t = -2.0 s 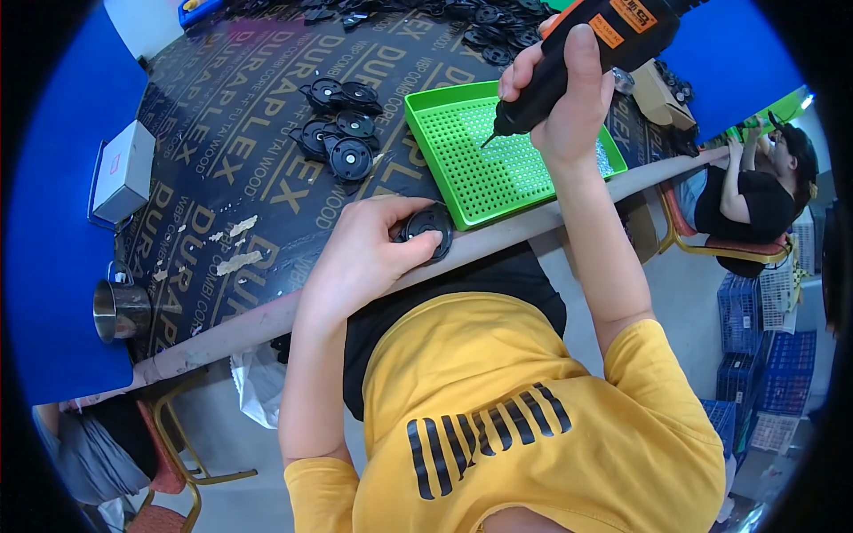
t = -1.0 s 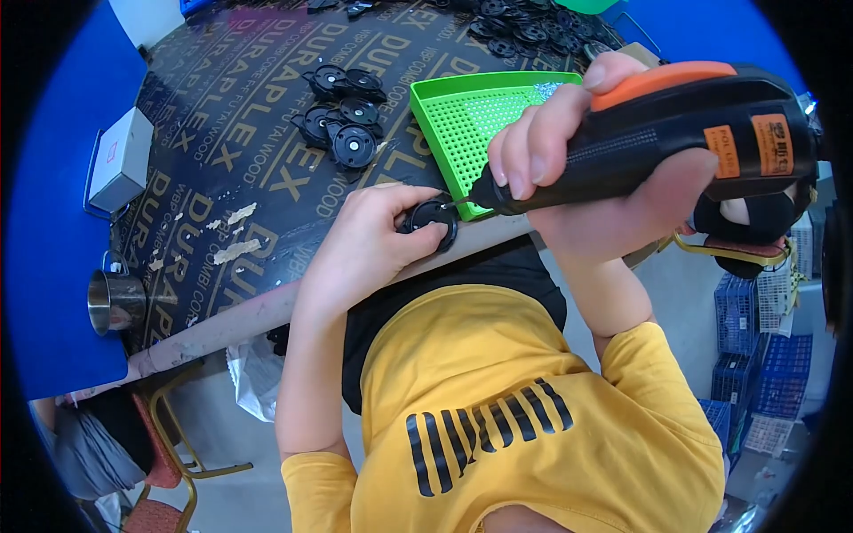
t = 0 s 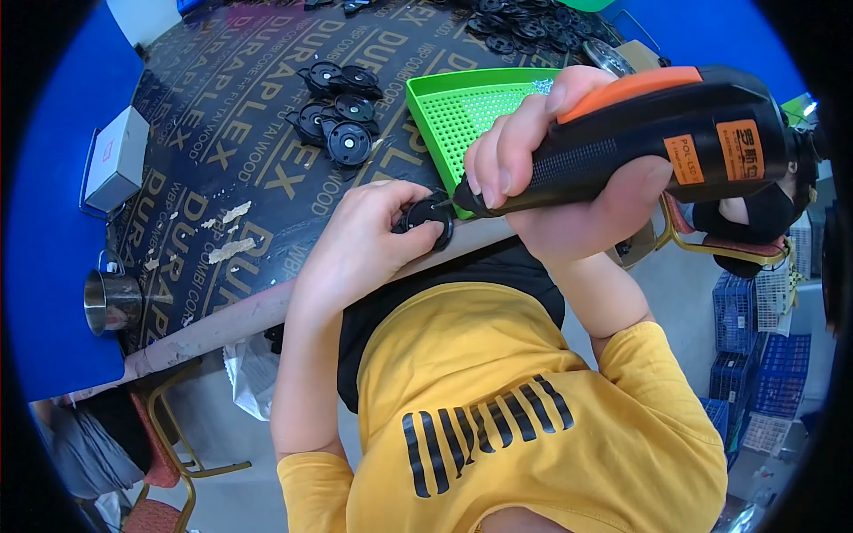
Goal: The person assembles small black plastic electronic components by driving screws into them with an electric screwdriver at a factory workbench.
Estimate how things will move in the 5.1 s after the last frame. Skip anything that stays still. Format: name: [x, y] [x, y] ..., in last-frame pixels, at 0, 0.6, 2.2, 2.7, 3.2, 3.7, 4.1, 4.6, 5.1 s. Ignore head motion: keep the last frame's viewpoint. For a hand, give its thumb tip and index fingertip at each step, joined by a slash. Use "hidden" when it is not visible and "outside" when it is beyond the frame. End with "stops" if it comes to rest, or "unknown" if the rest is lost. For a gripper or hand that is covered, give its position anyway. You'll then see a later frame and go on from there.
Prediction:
black and orange electric screwdriver: [629, 144] [642, 122] [651, 93] [636, 183] [635, 202] [624, 193] [666, 179] [643, 146] [642, 155]
round black plastic component: [426, 224] [425, 222] [423, 221] [427, 221] [427, 221] [426, 221] [414, 223] [252, 343] hidden
left hand: [436, 231]/[425, 213] [432, 229]/[423, 207] [423, 216]/[419, 199] [427, 217]/[424, 200] [427, 215]/[426, 203] [426, 215]/[423, 199] [415, 222]/[412, 193] [267, 353]/[246, 335] [284, 124]/[283, 130]
right hand: [688, 176]/[541, 91] [700, 149]/[590, 47] [729, 100]/[633, 28] [672, 214]/[575, 101] [715, 249]/[532, 119] [692, 252]/[532, 145] [730, 262]/[625, 99] [558, 195]/[589, 116] [556, 182]/[572, 154]

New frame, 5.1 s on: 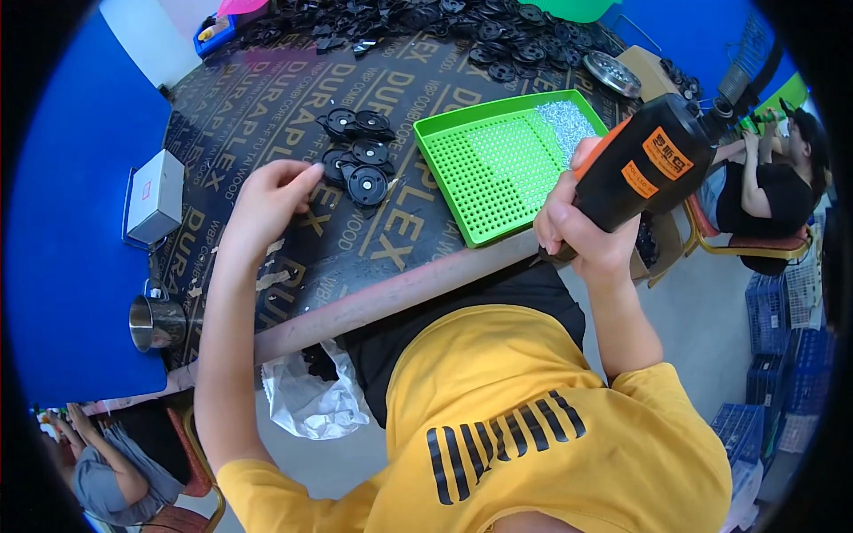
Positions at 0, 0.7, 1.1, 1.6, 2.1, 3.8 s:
black and orange electric screwdriver: [629, 173] [683, 149] [573, 61] [570, 70] [569, 74] [599, 198]
round black plastic component: [337, 165] [264, 176] [434, 232] [441, 244] stops
left hand: [313, 165]/[312, 169] [252, 184]/[255, 180] [425, 229]/[424, 214] [437, 243]/[437, 232] [443, 250]/[436, 230] [445, 257]/[441, 233]
right hand: [550, 208]/[563, 180] [627, 155]/[638, 108] [513, 79]/[527, 58] [510, 91]/[522, 91] [512, 91]/[524, 75] [468, 213]/[503, 165]

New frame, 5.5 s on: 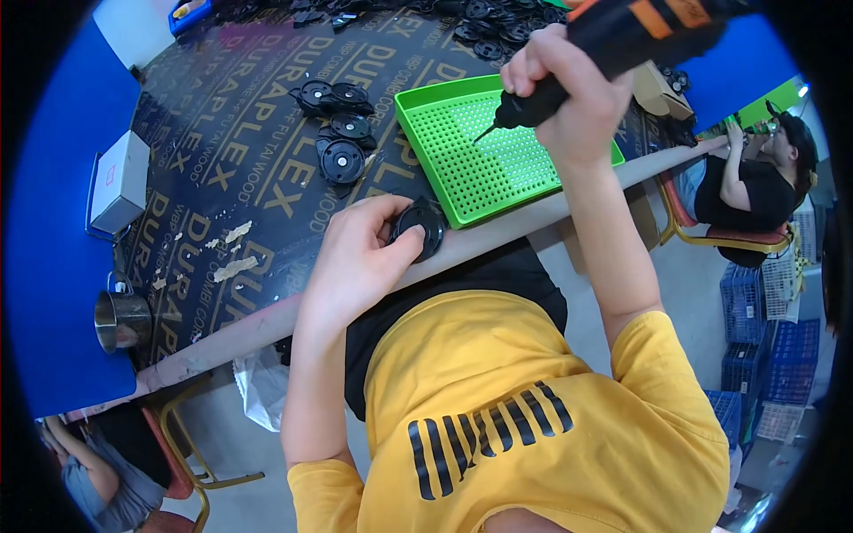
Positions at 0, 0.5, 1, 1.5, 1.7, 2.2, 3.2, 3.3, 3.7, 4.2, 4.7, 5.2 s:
black and orange electric screwdriver: [600, 47] [616, 126] [606, 128] [601, 142] [598, 123] [557, 33] [646, 165] [634, 177] [618, 164] [612, 176] [613, 173] [666, 168]
round black plastic component: [417, 231] [417, 230] [417, 228] [417, 231] [416, 230] [412, 229] [415, 228] [415, 229] [415, 229] [414, 230] [414, 230] [293, 362]
right hand: [548, 44]/[547, 44] [486, 141]/[536, 64] [460, 157]/[496, 83] [453, 166]/[492, 99] [476, 142]/[518, 70] [504, 27]/[527, 13] [564, 160]/[596, 86] [538, 178]/[578, 105] [491, 181]/[530, 112] [467, 202]/[505, 157] [477, 197]/[521, 118] [590, 170]/[629, 112]

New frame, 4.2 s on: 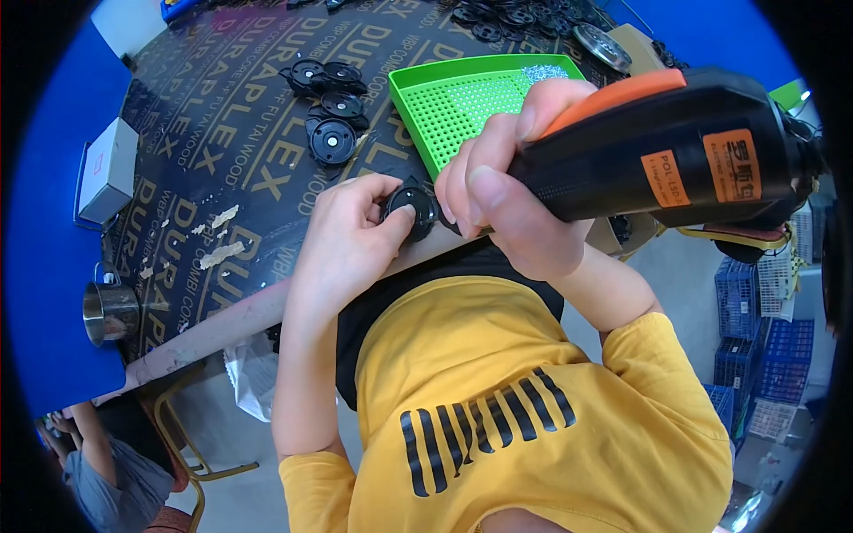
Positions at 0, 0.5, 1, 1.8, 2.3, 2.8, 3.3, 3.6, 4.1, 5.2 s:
black and orange electric screwdriver: [626, 157] [626, 155] [680, 154] outside [528, 5] [547, 1] [527, 5] [525, 4] [531, 2] [627, 130]
round black plastic component: [409, 212] [409, 212] [284, 350] hidden hidden hidden hidden hidden hidden hidden
round black plastic component: [332, 141] [332, 141] [332, 141] [335, 141] [378, 196] [417, 214] stops
left hand: [407, 213]/[404, 204] [404, 211]/[400, 200] [289, 367]/[280, 346] [324, 148]/[307, 147] [365, 200]/[352, 178] [421, 213]/[414, 189] [420, 219]/[416, 192] [420, 217]/[414, 191] [419, 219]/[412, 194] [425, 228]/[412, 206]
right hand: [467, 181]/[512, 131] [479, 175]/[529, 93] [601, 151]/[641, 94] [498, 3]/outside outside outside [477, 0]/outside [472, 1]/outside [481, 3]/outside [480, 157]/[527, 73]

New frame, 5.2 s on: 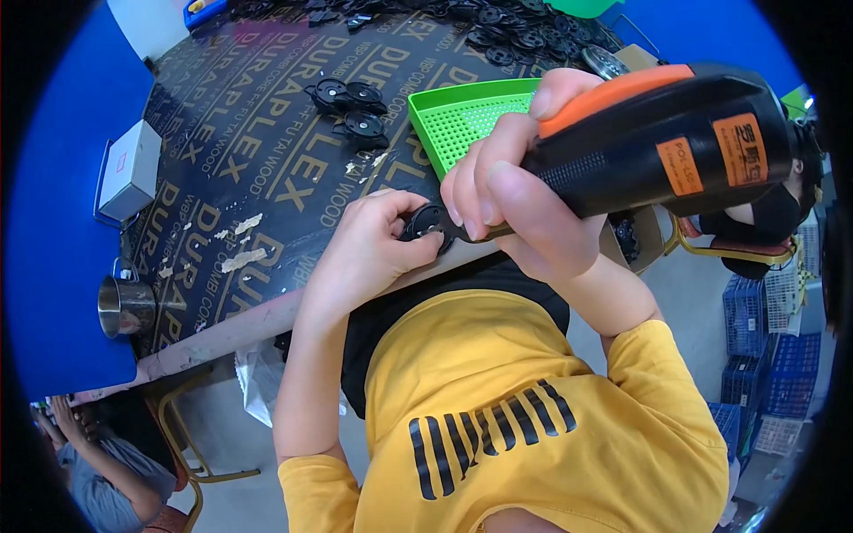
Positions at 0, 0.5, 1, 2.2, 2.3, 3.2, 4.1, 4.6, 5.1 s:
black and orange electric screwdriver: [620, 153] [623, 167] [618, 183] [538, 34] [538, 34] [643, 163] [615, 146] [616, 123] [531, 32]
left hand: [438, 244]/[426, 223] [440, 240]/[430, 218] [436, 239]/[431, 210] [426, 226]/[427, 214] stops
right hand: [490, 178]/[531, 105] [483, 182]/[528, 98] [463, 190]/[504, 90] [493, 22]/[514, 7] [498, 26]/[519, 12] [551, 154]/[590, 87] [461, 169]/[491, 112] [502, 137]/[541, 65] [493, 21]/[516, 7]

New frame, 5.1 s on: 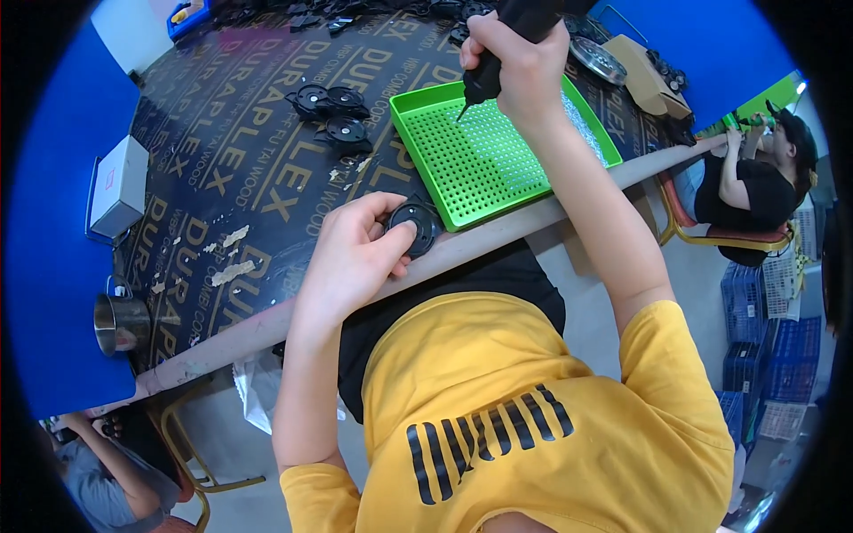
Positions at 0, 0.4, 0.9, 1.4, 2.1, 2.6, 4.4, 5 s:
black and orange electric screwdriver: [513, 27] [510, 29] [516, 27] [631, 167] [608, 172] [602, 172] [635, 134] [561, 18]
round black plastic component: [312, 99] [312, 99] [312, 99] [312, 99] [312, 99] [312, 99] [312, 97] [319, 150]
left hand: [410, 227]/[412, 217] [410, 225]/[413, 217] [411, 225]/[413, 218] [413, 224]/[415, 214] [411, 221]/[414, 216] [408, 220]/[415, 210] [309, 93]/[298, 109] [291, 147]/[301, 151]
right hand: [473, 17]/[496, 2] [472, 15]/[496, 4] [476, 16]/[499, 3] [539, 172]/[576, 93] [481, 187]/[513, 117] [454, 198]/[493, 155] [655, 183]/[580, 97] outside

